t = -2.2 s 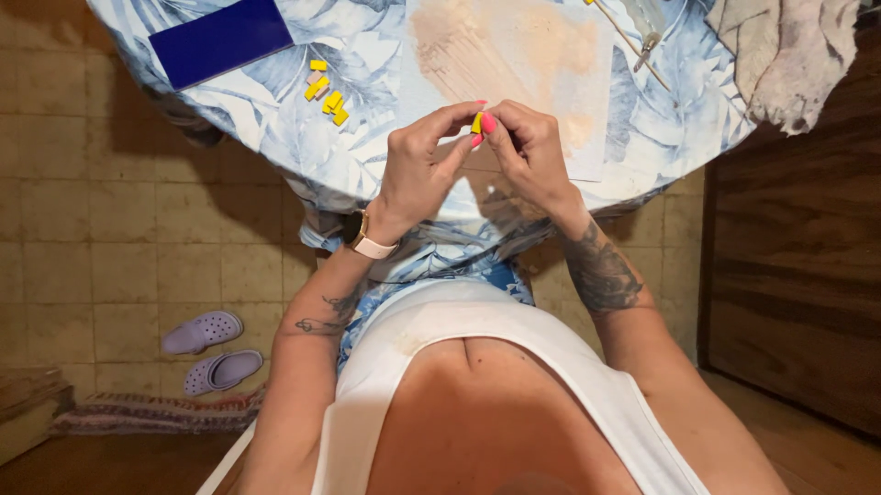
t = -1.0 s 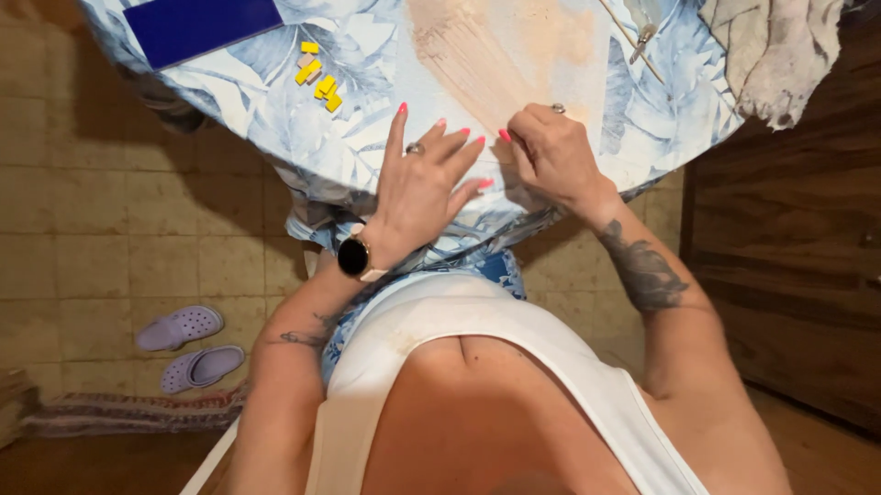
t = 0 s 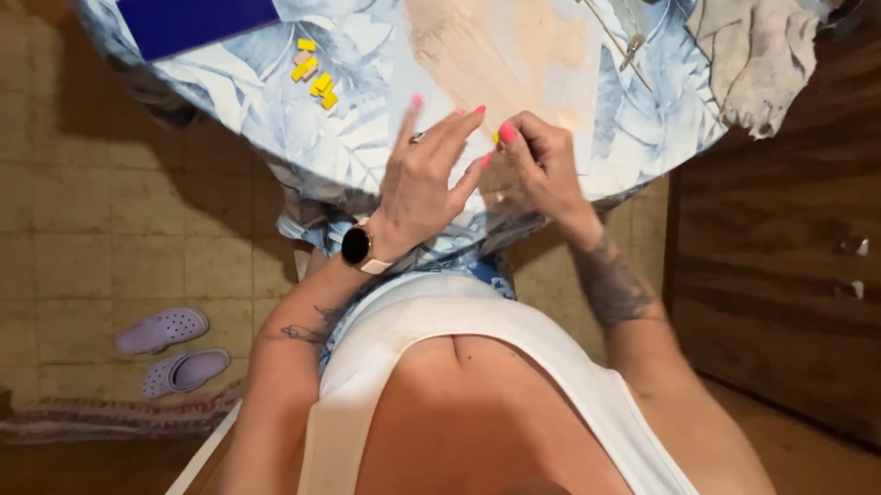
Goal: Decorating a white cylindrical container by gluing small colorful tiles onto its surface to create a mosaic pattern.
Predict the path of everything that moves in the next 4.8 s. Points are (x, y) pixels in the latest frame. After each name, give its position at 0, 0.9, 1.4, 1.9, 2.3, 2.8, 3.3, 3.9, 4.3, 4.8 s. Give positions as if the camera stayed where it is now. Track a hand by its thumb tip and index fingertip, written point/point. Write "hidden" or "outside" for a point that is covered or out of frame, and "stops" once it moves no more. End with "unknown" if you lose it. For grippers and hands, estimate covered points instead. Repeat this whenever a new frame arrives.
small yellow tile: (497, 138) (475, 138) (477, 135) (479, 132) (480, 130) (482, 128) (477, 128) (475, 128) (473, 131) (316, 70)
left hand: (485, 159)/(486, 114) (471, 148)/(482, 125) (487, 213)/(472, 156) (487, 211)/(472, 155) (473, 149)/(480, 116) (468, 141)/(477, 117) (465, 141)/(471, 118) (468, 145)/(470, 123) (469, 149)/(469, 119) (313, 91)/(311, 69)
right hand: (503, 124)/(497, 143) (475, 126)/(473, 147) (447, 96)/(467, 104) (496, 145)/(511, 146) (487, 122)/(482, 144) (489, 120)/(472, 144) (494, 122)/(469, 143) (478, 129)/(467, 142) (472, 127)/(467, 142) (492, 108)/(489, 116)

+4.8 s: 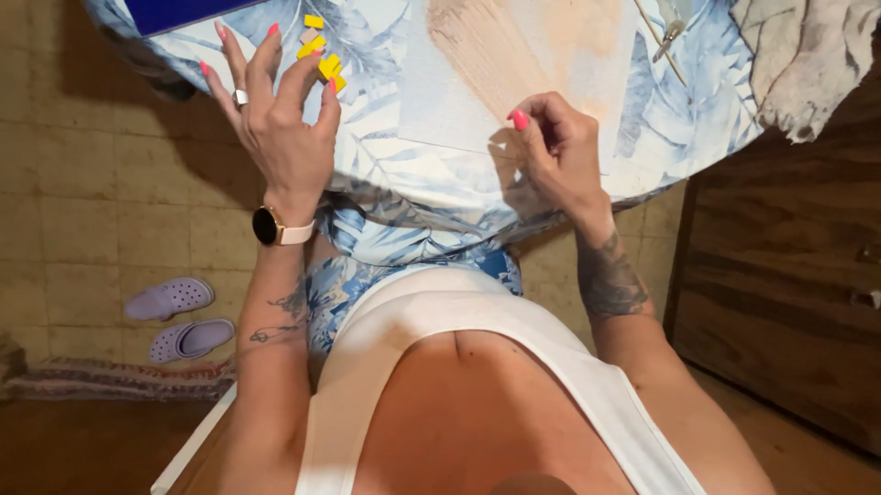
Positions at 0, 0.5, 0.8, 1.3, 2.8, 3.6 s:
stained white sandpaper sheet: (518, 55) (518, 55) (518, 55) (518, 55) (529, 27) (521, 40)
left hand: (325, 84)/(323, 61) (458, 235)/(519, 126) (425, 180)/(487, 93) (445, 126)/(498, 89) (411, 89)/(434, 40) (416, 58)/(408, 26)
right hand: (516, 114)/(513, 121) (506, 154)/(509, 71) (493, 145)/(507, 66) (465, 183)/(463, 95) (637, 117)/(636, 82) (627, 109)/(623, 90)

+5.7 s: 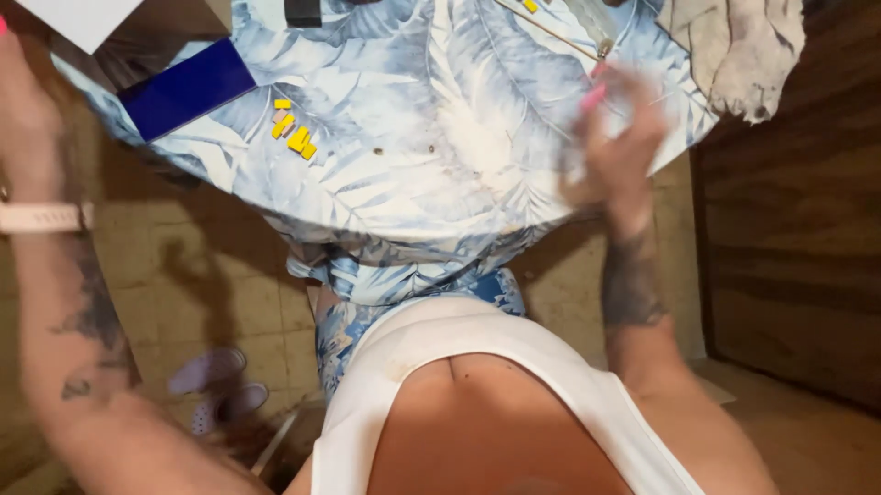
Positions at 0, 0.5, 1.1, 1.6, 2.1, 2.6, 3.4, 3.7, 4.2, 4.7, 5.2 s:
stained white sandpaper sheet: (80, 14) outside stops
crumpled off-white rag: (757, 55) (759, 12) (512, 164) (433, 178) (579, 154) (397, 66) (619, 198) (514, 197) (525, 226) (703, 21) (676, 75)
left hand: (8, 23)/outside (308, 154)/(288, 112) (497, 170)/(528, 165) (410, 227)/(399, 223) (396, 215)/(396, 211) (411, 223)/(412, 216) (502, 248)/(504, 217) (519, 193)/(527, 189) (512, 229)/(504, 210) (450, 219)/(450, 190) (450, 176)/(477, 124)
right hand: (595, 92)/(595, 70) (744, 26)/(767, 20) (506, 203)/(507, 172) (425, 208)/(411, 177) (577, 177)/(572, 139) (385, 84)/(372, 51) (613, 192)/(636, 161) (505, 236)/(531, 185) (571, 249)/(564, 221) (671, 44)/(701, 36) (450, 212)/(467, 124)

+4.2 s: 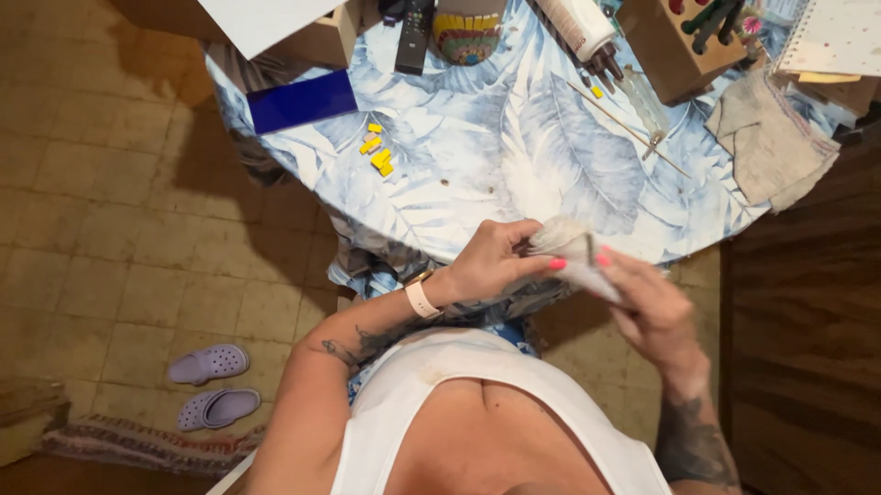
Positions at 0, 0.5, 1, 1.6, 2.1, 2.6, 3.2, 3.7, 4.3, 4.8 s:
crumpled off-white rag: (573, 254) (747, 124) (722, 143) stops
left hand: (558, 260)/(552, 243) (506, 239)/(511, 214) (522, 194)/(548, 162) (516, 219)/(528, 142) (518, 220)/(501, 203) (499, 169)/(519, 97) (496, 223)/(504, 200) (514, 213)/(538, 194) (506, 230)/(543, 227) (507, 236)/(543, 222)
right hand: (606, 293)/(605, 263) (716, 140)/(744, 138) (512, 228)/(539, 160) (546, 245)/(524, 173) (487, 233)/(496, 159) (538, 164)/(536, 88) (497, 221)/(487, 140) (510, 230)/(451, 198) (492, 289)/(455, 219) (495, 268)/(455, 221)

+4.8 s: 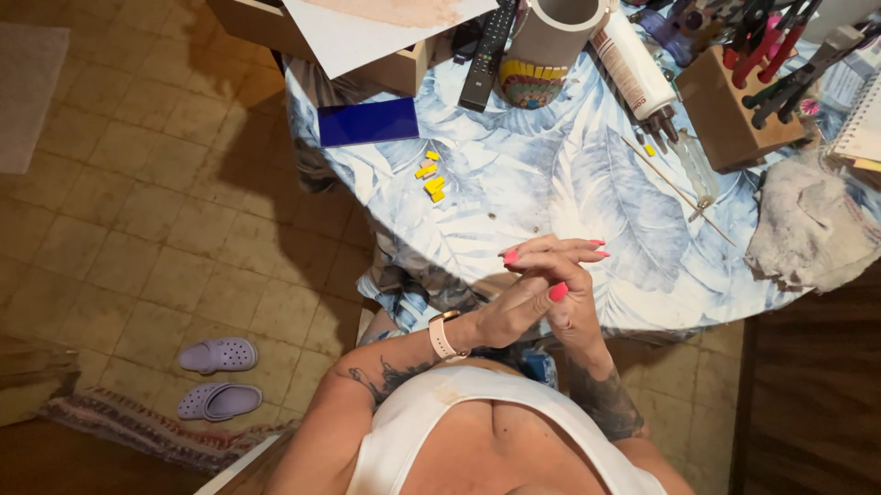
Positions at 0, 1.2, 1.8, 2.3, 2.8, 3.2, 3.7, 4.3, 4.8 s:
left hand: (571, 279)/(605, 270) (555, 292)/(587, 265) (543, 288)/(574, 251) (544, 288)/(573, 255) (587, 290)/(604, 267) (594, 293)/(595, 282) (589, 294)/(595, 289) (578, 294)/(596, 283) (572, 285)/(594, 279)
right hand: (554, 308)/(513, 256) (569, 297)/(605, 209) (556, 300)/(604, 210) (551, 290)/(605, 210) (614, 288)/(580, 183) (614, 283)/(580, 183) (605, 290)/(574, 192) (597, 301)/(590, 195) (582, 298)/(604, 194)

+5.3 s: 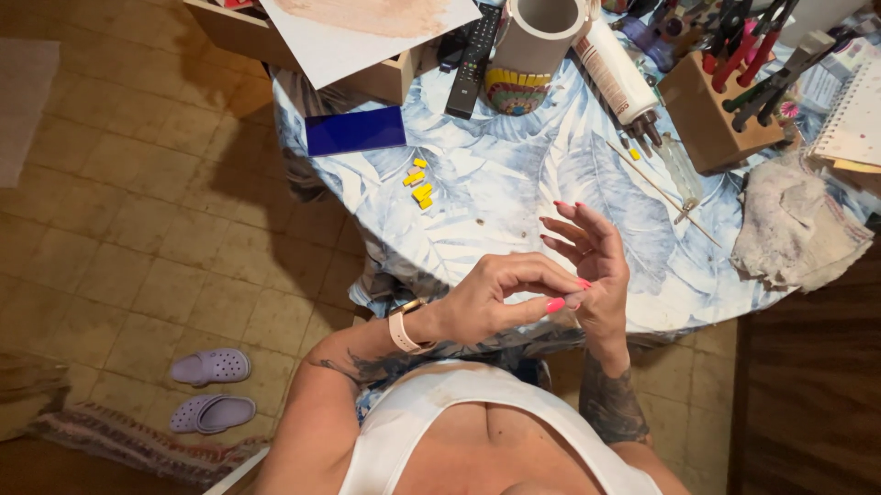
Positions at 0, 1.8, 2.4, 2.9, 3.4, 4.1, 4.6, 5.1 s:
white cylindrical mosaic container: (531, 52) (531, 52) (531, 52) (531, 52) (531, 52) (533, 138) (522, 183) (529, 139)
left hand: (561, 302)/(581, 287) (575, 305)/(606, 232) (551, 332)/(609, 278) (484, 244)/(540, 201) (504, 263)/(531, 229) (496, 288)/(522, 274) (444, 240)/(443, 203) (426, 209)/(497, 184)
right hand: (573, 311)/(582, 205) (660, 334)/(625, 207) (562, 318)/(558, 233) (524, 249)/(518, 169) (527, 57)/(538, 16) (549, 90)/(559, 95) (542, 121)/(533, 128) unknown

